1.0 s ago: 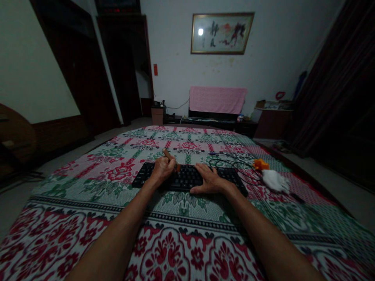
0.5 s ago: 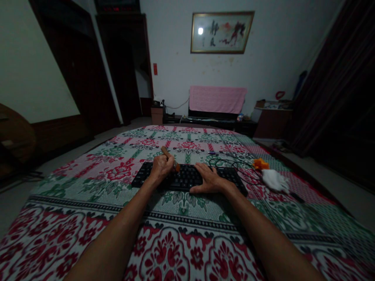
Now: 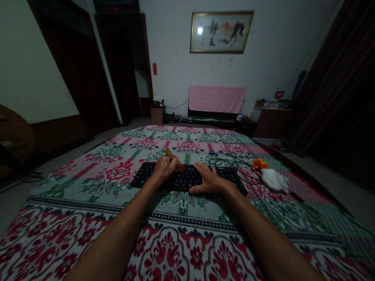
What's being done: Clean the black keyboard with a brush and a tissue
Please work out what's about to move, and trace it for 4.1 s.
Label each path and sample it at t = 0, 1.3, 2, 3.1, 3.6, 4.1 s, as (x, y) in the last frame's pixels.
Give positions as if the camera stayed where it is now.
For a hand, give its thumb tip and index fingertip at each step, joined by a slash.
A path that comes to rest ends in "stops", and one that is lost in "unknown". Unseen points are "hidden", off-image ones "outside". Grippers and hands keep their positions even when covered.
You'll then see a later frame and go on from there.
left hand: (177, 158)/(178, 166) (178, 159)/(179, 166) (181, 162)/(180, 170) (183, 166)/(182, 171) (176, 163)/(175, 168) (172, 164)/(171, 170)

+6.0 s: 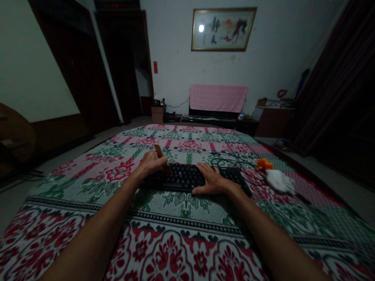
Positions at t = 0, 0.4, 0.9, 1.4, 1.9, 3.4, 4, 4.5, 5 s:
wooden-handled brush: (162, 159) (161, 158) (157, 155) (165, 158) (159, 157) (160, 155) (154, 153) (153, 154) (147, 152)
left hand: (166, 161)/(164, 165) (164, 161)/(162, 166) (160, 156)/(157, 161) (169, 158)/(168, 165) (161, 157)/(158, 163) (162, 155)/(161, 161) (158, 155)/(156, 161) (156, 155)/(154, 161) (149, 154)/(147, 159)

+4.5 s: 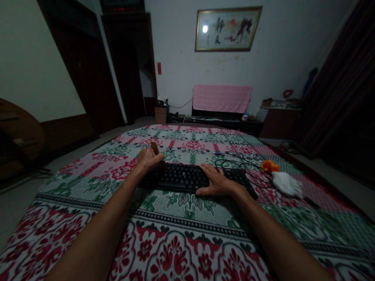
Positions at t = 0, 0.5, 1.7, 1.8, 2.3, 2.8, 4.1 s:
wooden-handled brush: (157, 154) (151, 152) (166, 156) (165, 154) (168, 158) (164, 156) (163, 156)
left hand: (160, 155)/(158, 161) (154, 154)/(151, 159) (168, 155)/(168, 161) (169, 153)/(168, 160) (169, 156)/(167, 163) (167, 155)/(166, 163) (166, 156)/(166, 160)

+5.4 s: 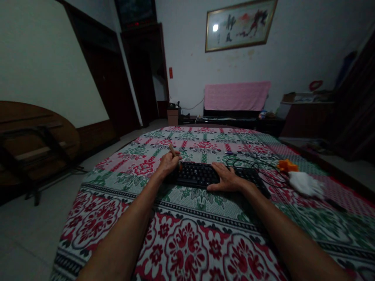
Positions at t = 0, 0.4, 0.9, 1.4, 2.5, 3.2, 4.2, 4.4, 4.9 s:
wooden-handled brush: (175, 158) (176, 158) (175, 157) (185, 160) (184, 159) (186, 161) (199, 164) (208, 162) (212, 162)
left hand: (180, 158)/(181, 154) (179, 158)/(181, 155) (178, 158)/(179, 156) (188, 160)/(189, 158) (186, 159)/(188, 158) (189, 164)/(191, 162) (197, 164)/(199, 157) (184, 159)/(187, 157) (180, 162)/(184, 161)
right hand: (208, 190)/(209, 165) (208, 189)/(210, 165) (201, 188)/(202, 168) (199, 187)/(202, 169) (198, 187)/(201, 169) (197, 186)/(199, 173) (199, 169)/(196, 168) (205, 166)/(203, 165) (208, 167)/(205, 168)

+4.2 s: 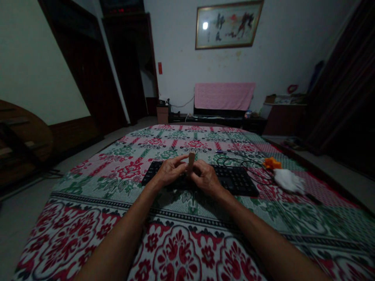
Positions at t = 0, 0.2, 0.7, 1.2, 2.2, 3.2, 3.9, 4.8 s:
wooden-handled brush: (190, 165) (200, 162) (204, 162) (194, 167) (204, 161) (203, 163) (205, 162) (204, 168)
left hand: (188, 166)/(191, 157) (175, 160)/(178, 157) (171, 163)/(174, 162) stops
right hand: (190, 171)/(188, 169) (196, 167)/(195, 166) (200, 167)/(197, 169) (188, 174)/(185, 173) (200, 171)/(198, 173) (201, 173)/(202, 177) (200, 174)/(199, 172) (197, 181)/(199, 181)

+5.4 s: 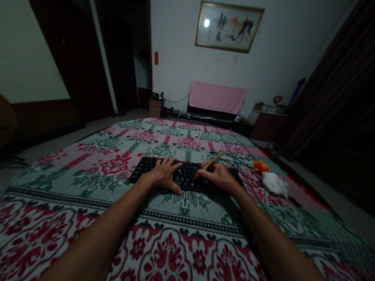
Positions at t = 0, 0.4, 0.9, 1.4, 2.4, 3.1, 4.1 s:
wooden-handled brush: (209, 163) (209, 162) (199, 159) (199, 159) (205, 157) stops
left hand: (180, 194)/(182, 164) (178, 186)/(177, 159) (178, 183)/(179, 158) (178, 183)/(180, 158) (176, 182)/(181, 159) (178, 183)/(181, 158) (178, 183)/(178, 157)
right hand: (199, 171)/(200, 171) (198, 170)/(199, 166) (193, 170)/(191, 165) (193, 171)/(192, 166) (197, 165)/(197, 163) (198, 172)/(198, 168) (199, 172)/(199, 168)

